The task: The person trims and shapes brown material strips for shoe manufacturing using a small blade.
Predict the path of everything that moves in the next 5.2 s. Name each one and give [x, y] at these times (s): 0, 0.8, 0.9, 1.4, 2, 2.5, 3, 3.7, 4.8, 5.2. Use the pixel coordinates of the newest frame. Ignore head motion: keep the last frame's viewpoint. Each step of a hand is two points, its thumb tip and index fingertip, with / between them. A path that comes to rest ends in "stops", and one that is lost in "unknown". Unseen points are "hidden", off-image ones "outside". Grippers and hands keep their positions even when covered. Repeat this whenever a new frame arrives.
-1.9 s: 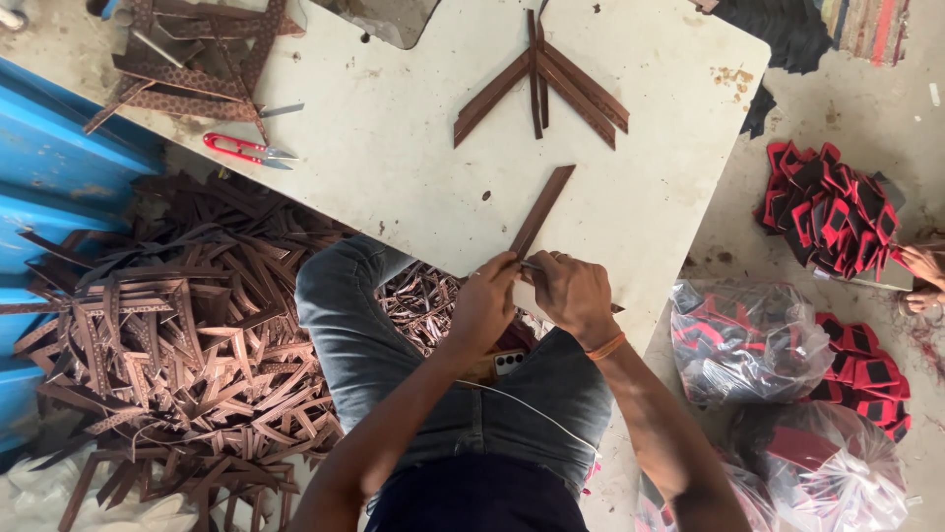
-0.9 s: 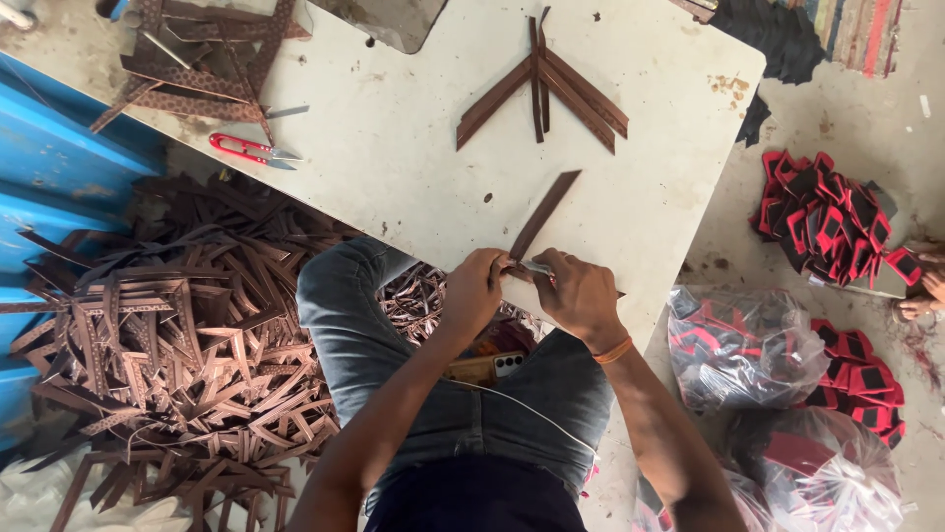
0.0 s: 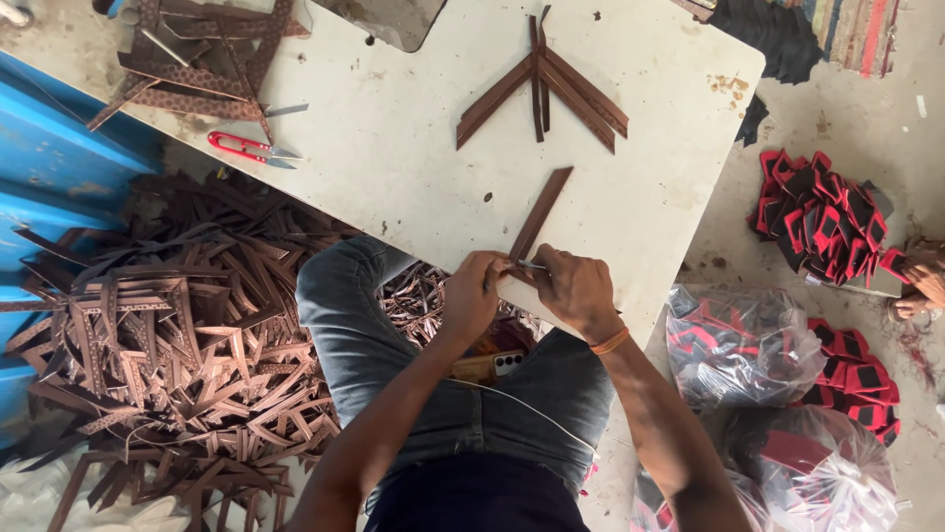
brown V-shaped strap: [527, 235] [529, 235] [528, 235] [528, 236] [522, 233] [520, 233] [518, 234] [516, 232] [523, 266] [532, 271]
small metal trimming blade: [533, 267] [530, 269] [528, 268] [527, 272] [529, 268] [522, 266] [522, 269] [516, 268] [534, 298] [528, 308]
left hand: [499, 259]/[503, 260] [494, 271]/[495, 265] [500, 270]/[497, 264] [487, 277]/[492, 264] [496, 287]/[494, 265] [497, 292]/[498, 269] [484, 270]/[485, 265] [481, 269]/[482, 265] [465, 291]/[471, 292] [468, 302]/[472, 296]
right hand: [533, 265]/[545, 268] [528, 272]/[543, 268] [529, 270]/[542, 268] [526, 275]/[540, 272] [529, 270]/[538, 266] [518, 270]/[535, 265] [523, 273]/[535, 267] [514, 272]/[532, 268] [518, 304]/[538, 292] [519, 306]/[532, 299]

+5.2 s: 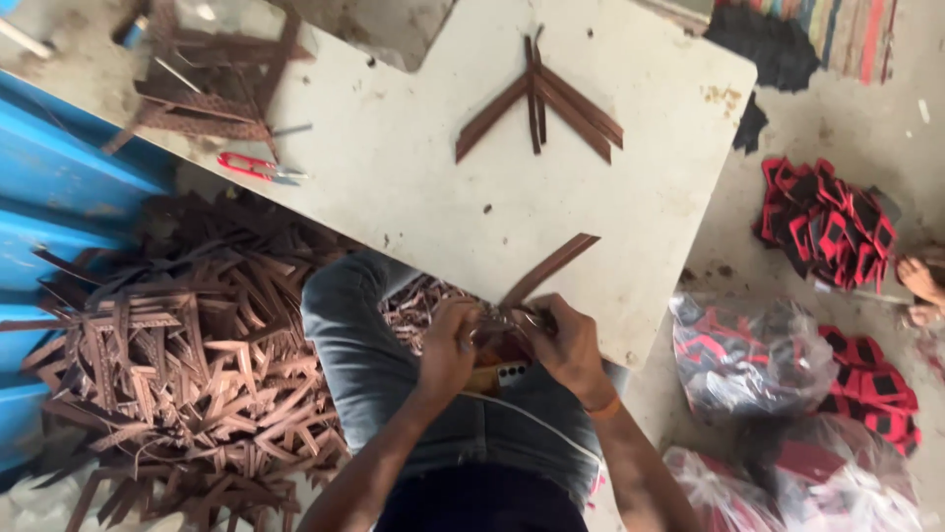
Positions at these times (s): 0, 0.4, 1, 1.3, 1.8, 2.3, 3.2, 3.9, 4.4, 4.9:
brown V-shaped strap: [532, 281] [609, 263] hidden hidden hidden hidden hidden hidden hidden hidden
brown V-shaped strap: [532, 83] [532, 83] [532, 83] [532, 83] [531, 137] [541, 166] [546, 232] [546, 239] [551, 242] [552, 245]
small metal trimming blade: [529, 318] [615, 289] [606, 295] [601, 298] [604, 305] [607, 306] [579, 264] [575, 283] [554, 287] [552, 283]
left hand: [469, 313]/[473, 306] [410, 286]/[416, 282] [268, 324]/[285, 315] [414, 253]/[417, 245] [530, 237]/[529, 238] [532, 161]/[535, 144] [535, 269]/[533, 255] [532, 268]/[530, 268] [532, 275]/[533, 268] [532, 277]/[531, 274]
right hand: [519, 316]/[532, 309] [602, 278]/[614, 278] [523, 291]/[524, 279] [583, 291]/[583, 283] [583, 296]/[579, 292] [586, 293]/[580, 291] [577, 264]/[579, 243] [561, 282]/[568, 258] [552, 290]/[554, 280] [559, 287]/[558, 277]

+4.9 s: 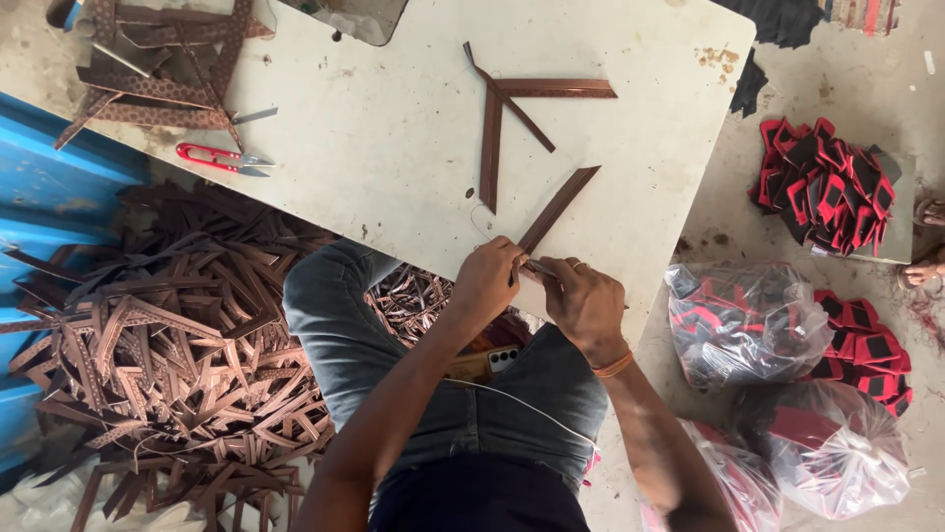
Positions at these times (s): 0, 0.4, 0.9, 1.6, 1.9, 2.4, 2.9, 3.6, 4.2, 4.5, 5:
small metal trimming blade: [539, 269] [538, 264] [531, 263] [537, 263] [538, 265] [536, 268] [538, 270] [526, 269] [520, 262] [521, 262] [548, 260]
left hand: [521, 263]/[519, 259] [515, 256]/[516, 255] [516, 255]/[515, 254] [514, 273]/[519, 258] [507, 263]/[510, 257] [501, 259]/[506, 255] [497, 253]/[506, 259] [488, 254]/[487, 261] [492, 254]/[490, 260] [495, 263]/[493, 261] [380, 286]/[398, 288]
right hand: [547, 273]/[545, 263] [542, 264]/[542, 261] [536, 263]/[538, 262] [539, 260]/[540, 260] [542, 266]/[543, 256] [540, 269]/[543, 266] [538, 271]/[541, 267] [532, 273]/[534, 265] [524, 266]/[533, 262] [522, 265]/[532, 264] [536, 263]/[546, 252]

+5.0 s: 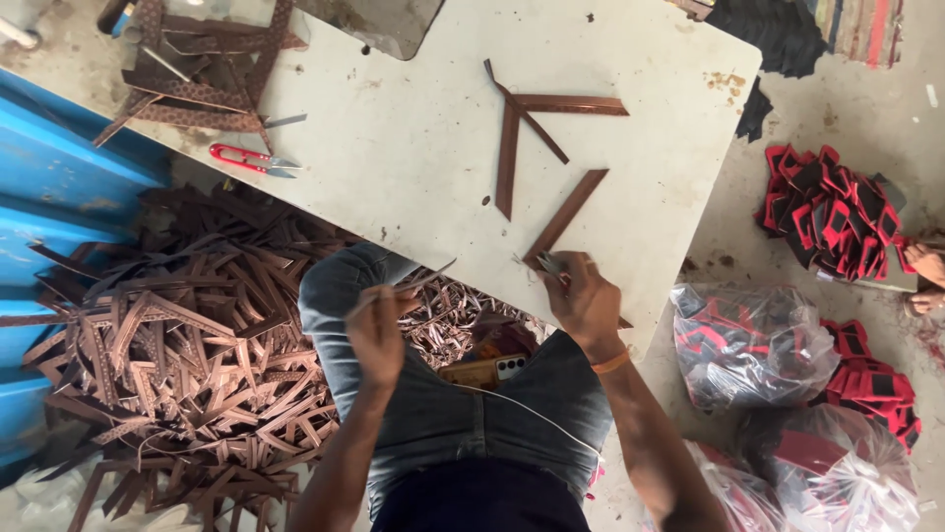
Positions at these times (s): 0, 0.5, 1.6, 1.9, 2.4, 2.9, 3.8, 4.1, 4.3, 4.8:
brown V-shaped strap: [545, 242] [505, 283] hidden hidden hidden hidden hidden hidden hidden hidden
brown V-shaped strap: [515, 105] [515, 105] [517, 128] [533, 245] [525, 242] [532, 234] stops
small metal trimming blade: [551, 267] [542, 302] [615, 274] [620, 273] [585, 246] [548, 261] [534, 260] stops
left hand: [385, 291]/[402, 293] [481, 299]/[490, 310] [536, 258]/[514, 217] [537, 248]/[533, 225] [522, 255]/[512, 235] [519, 255]/[516, 243] [515, 248]/[514, 247] [514, 243]/[510, 246] [510, 243]/[510, 242] [516, 253]/[516, 251]
right hand: [539, 270]/[548, 259] [533, 297]/[537, 275] [596, 265]/[595, 263] [600, 263]/[597, 263] [572, 243]/[585, 239] [528, 261]/[541, 245] [535, 261]/[534, 255] stops

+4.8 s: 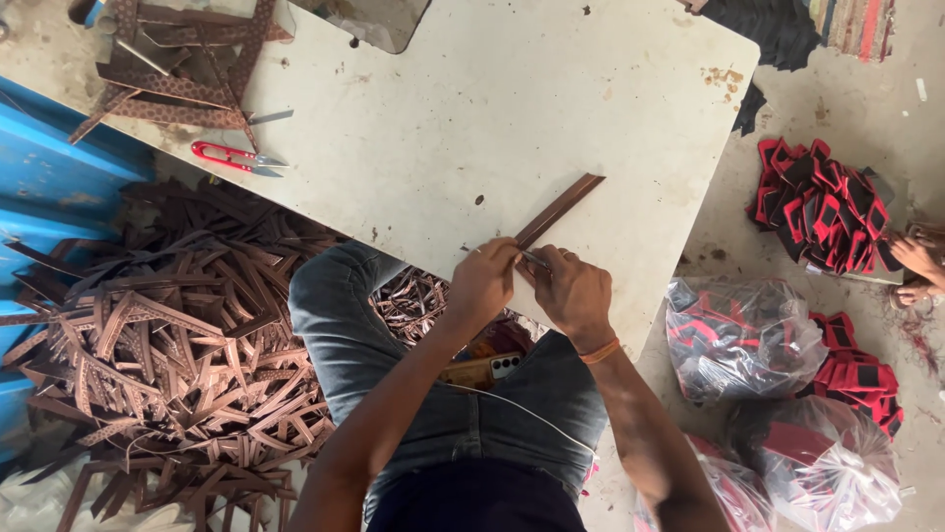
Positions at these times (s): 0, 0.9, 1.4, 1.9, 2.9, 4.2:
brown V-shaped strap: [529, 236] [526, 239] [525, 243] [542, 244] [537, 243] [487, 281]
small metal trimming blade: [534, 259] [534, 263] [535, 260] [552, 281] [542, 267] [501, 312]
left hand: [515, 256]/[515, 253] [503, 248]/[504, 245] [509, 253]/[509, 249] [529, 258]/[528, 254] [503, 253]/[506, 253] [473, 290]/[487, 309]
right hand: [531, 261]/[536, 257] [537, 269]/[536, 260] [534, 267]/[536, 261] [548, 288]/[553, 272] [540, 271]/[548, 258] [493, 317]/[502, 296]

